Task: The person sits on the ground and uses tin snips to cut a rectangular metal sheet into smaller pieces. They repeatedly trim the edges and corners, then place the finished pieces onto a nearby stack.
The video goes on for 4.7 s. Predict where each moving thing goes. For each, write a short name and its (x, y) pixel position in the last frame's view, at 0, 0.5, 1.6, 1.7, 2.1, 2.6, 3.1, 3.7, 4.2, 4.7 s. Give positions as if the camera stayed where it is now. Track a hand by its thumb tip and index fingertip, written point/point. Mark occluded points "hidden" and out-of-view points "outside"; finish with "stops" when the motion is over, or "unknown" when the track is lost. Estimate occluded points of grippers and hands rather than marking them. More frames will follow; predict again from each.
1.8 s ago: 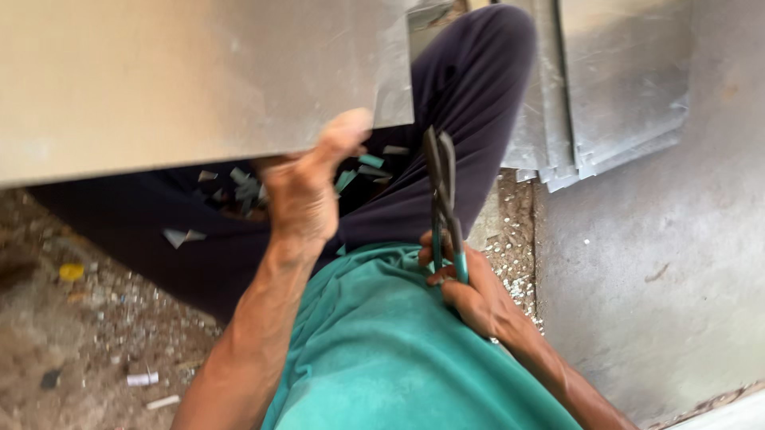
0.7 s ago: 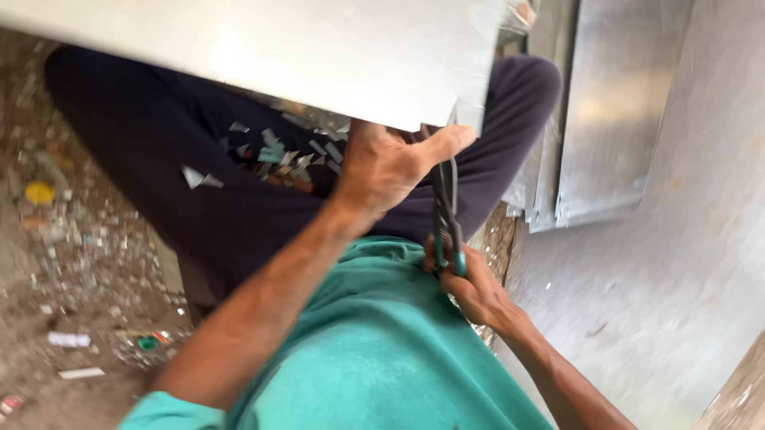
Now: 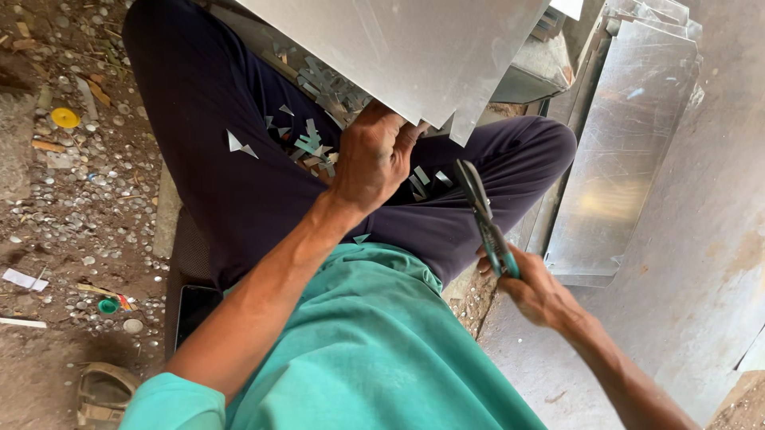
teal-handled tin snips: (483, 217) (502, 208) (445, 202) (430, 203) (411, 187) (437, 191) (436, 185) (364, 162) (346, 143) (357, 162)
rectangular metal sheet: (400, 50) (386, 65) outside outside outside hidden hidden hidden hidden hidden
left hand: (427, 123)/(422, 108) (420, 179)/(413, 154) (306, 34)/(283, 73) (279, 52)/outside outside outside outside (243, 42)/(247, 35) (271, 55)/(272, 50) outside/(264, 68)
right hand: (499, 283)/(480, 260) (533, 266)/(510, 249) (472, 261)/(469, 234) (450, 259)/(444, 240) (418, 245)/(405, 239) (438, 252)/(426, 244) (442, 244)/(430, 238) (385, 246)/(352, 209) (360, 221)/(343, 200) (373, 221)/(370, 222)

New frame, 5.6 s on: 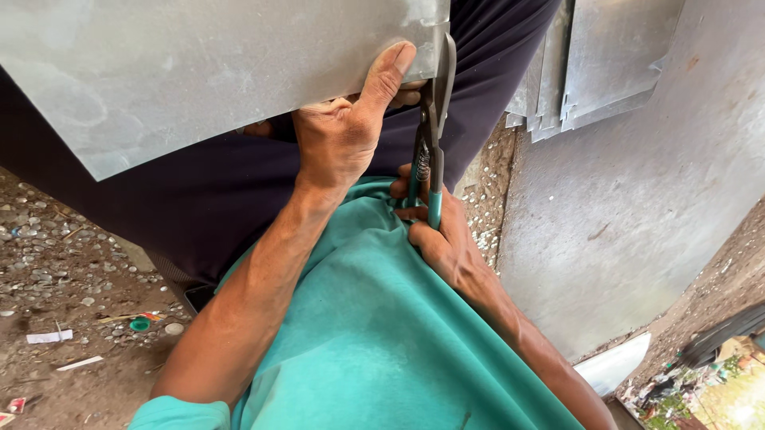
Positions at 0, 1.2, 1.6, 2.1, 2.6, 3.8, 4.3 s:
teal-handled tin snips: (432, 134) (421, 151) (467, 142) (444, 118) (430, 145) (391, 111) (398, 167)
rectangular metal sheet with smudged edge: (215, 66) (102, 33) (144, 0) (290, 28) (254, 46) (108, 49) (117, 44)
left hand: (403, 71)/(399, 55) (342, 62)/(338, 57) (287, 65)/(313, 56) (444, 48)/(436, 33) (387, 38)/(377, 36) (214, 157)/(201, 121) (267, 134)/(251, 107)
right hand: (422, 235)/(403, 168) (431, 224)/(427, 222) (450, 232)/(432, 202) (423, 213)/(408, 189) (426, 242)/(401, 207) (448, 173)/(443, 171) (439, 231)/(414, 206)

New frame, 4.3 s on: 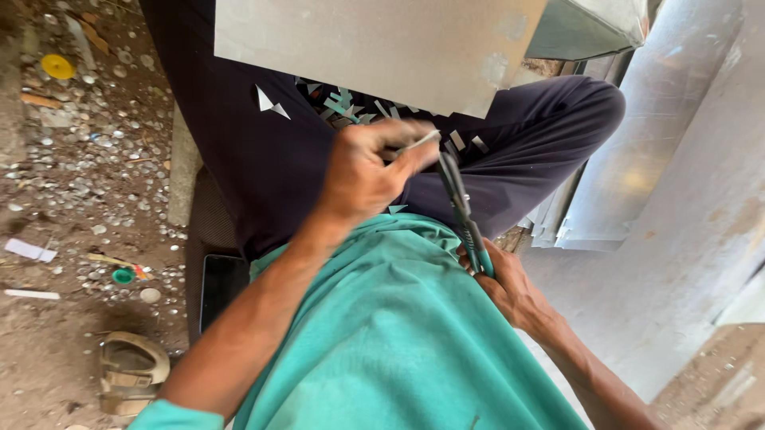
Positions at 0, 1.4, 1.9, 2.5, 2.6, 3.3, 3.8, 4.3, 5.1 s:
teal-handled tin snips: (463, 215) (414, 180) (443, 165) (407, 99) (403, 92) (430, 155) (454, 170) (429, 144) (489, 182)
rectangular metal sheet with smudged edge: (377, 45) outside outside outside outside outside outside (485, 0) outside
left hand: (439, 145)/(430, 123) outside outside (248, 34)/(247, 23) (243, 29)/(240, 16) outside (438, 18)/(448, 26) (404, 55)/(402, 70) (466, 7)/(463, 61)
right hand: (481, 278)/(462, 251) (432, 237)/(430, 236) (450, 232)/(447, 232) (467, 172)/(437, 149) (464, 158)/(426, 132) (480, 199)/(476, 207) (470, 228)/(459, 229) (440, 225)/(417, 198) (477, 250)/(457, 216)

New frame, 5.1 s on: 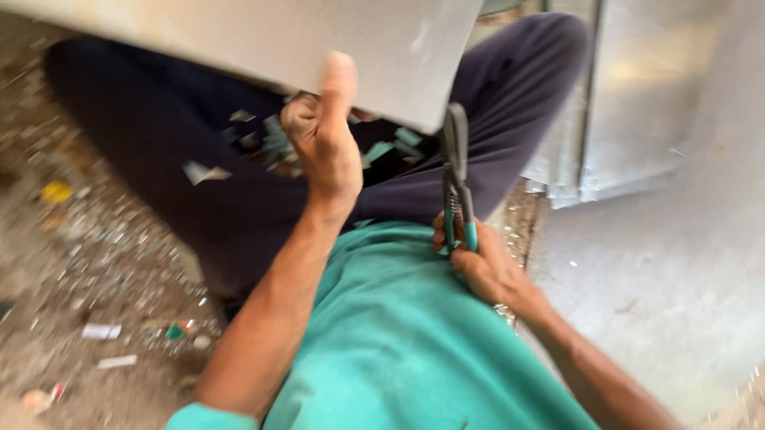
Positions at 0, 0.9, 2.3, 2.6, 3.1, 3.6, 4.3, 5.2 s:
teal-handled tin snips: (457, 185) (465, 162) (358, 199) (363, 199) (354, 195) (383, 193) (464, 154) (462, 199)
rectangular metal sheet with smudged edge: (287, 45) (302, 68) (314, 85) (313, 83) (316, 82) (283, 73) (332, 32) (329, 21)
left hand: (330, 56)/(357, 100) (450, 92)/(446, 81) (285, 173)/(241, 119) (288, 184)/(240, 115) (293, 190)/(267, 131) (260, 162)/(270, 125) (475, 99)/(470, 88) (456, 82)/(445, 72)
right hand: (460, 260)/(434, 229) (459, 239)/(451, 236) (406, 255)/(379, 239) (400, 241)/(394, 243) (396, 246)/(389, 239) (432, 242)/(432, 241) (435, 231)/(422, 190) (460, 267)/(439, 229)

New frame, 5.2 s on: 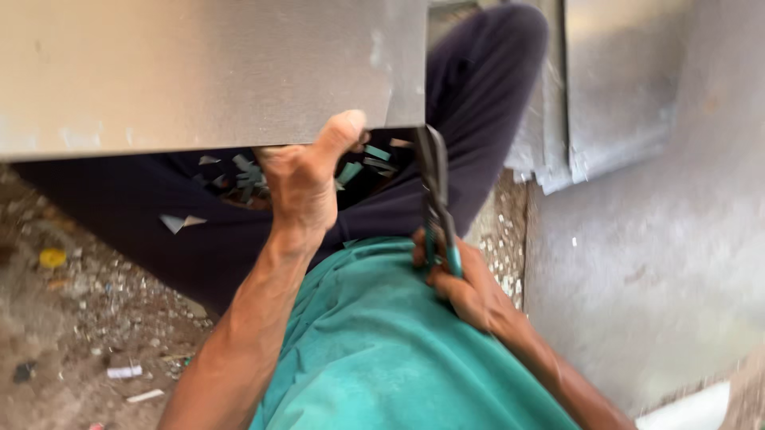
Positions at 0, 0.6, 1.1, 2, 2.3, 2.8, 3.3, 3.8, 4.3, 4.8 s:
teal-handled tin snips: (438, 205) (410, 172) (422, 191) (409, 159) (390, 158) (410, 170) (413, 178) (407, 165) (328, 175) (307, 157)
rectangular metal sheet with smudged edge: (209, 72) (216, 88) (129, 63) (173, 67) (182, 68) outside hidden hidden hidden hidden
left hand: (378, 104)/(365, 94) (379, 124)/(365, 114) (391, 137)/(377, 127) (266, 168)/(248, 137) (263, 162)/(244, 166) outside unknown
right hand: (441, 281)/(417, 240) (422, 257)/(403, 233) (441, 264)/(433, 261) (469, 220)/(429, 186) (445, 198)/(433, 193) (467, 204)/(455, 187) (455, 223)/(444, 218) (450, 219)/(445, 214) (385, 250)/(364, 234) (348, 249)/(331, 221)

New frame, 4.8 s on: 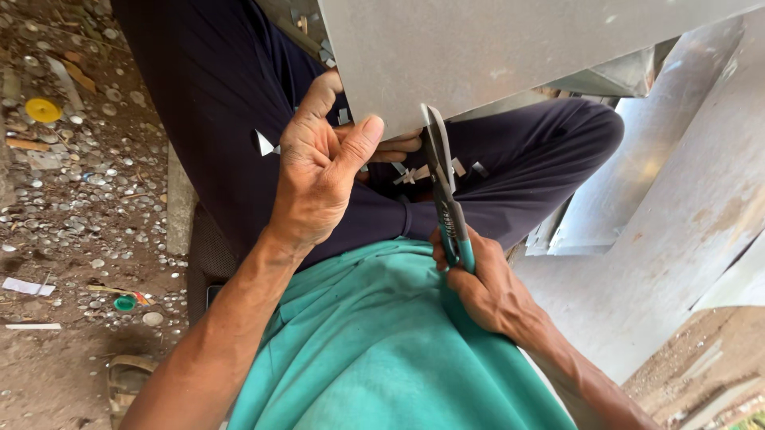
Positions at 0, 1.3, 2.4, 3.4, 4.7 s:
teal-handled tin snips: (445, 193) (501, 216) (501, 202) (473, 179) (432, 186)
rectangular metal sheet: (502, 50) (401, 107) (391, 107) (400, 77) (410, 90)
left hand: (376, 121)/(374, 83) (529, 166)/(527, 159) (530, 167)/(529, 163) (378, 161)/(367, 136) (382, 157)/(370, 150)
right hand: (455, 276)/(437, 248) (472, 289)/(467, 236) (462, 248)/(457, 252) (520, 255)/(475, 217) (450, 265)/(431, 239)

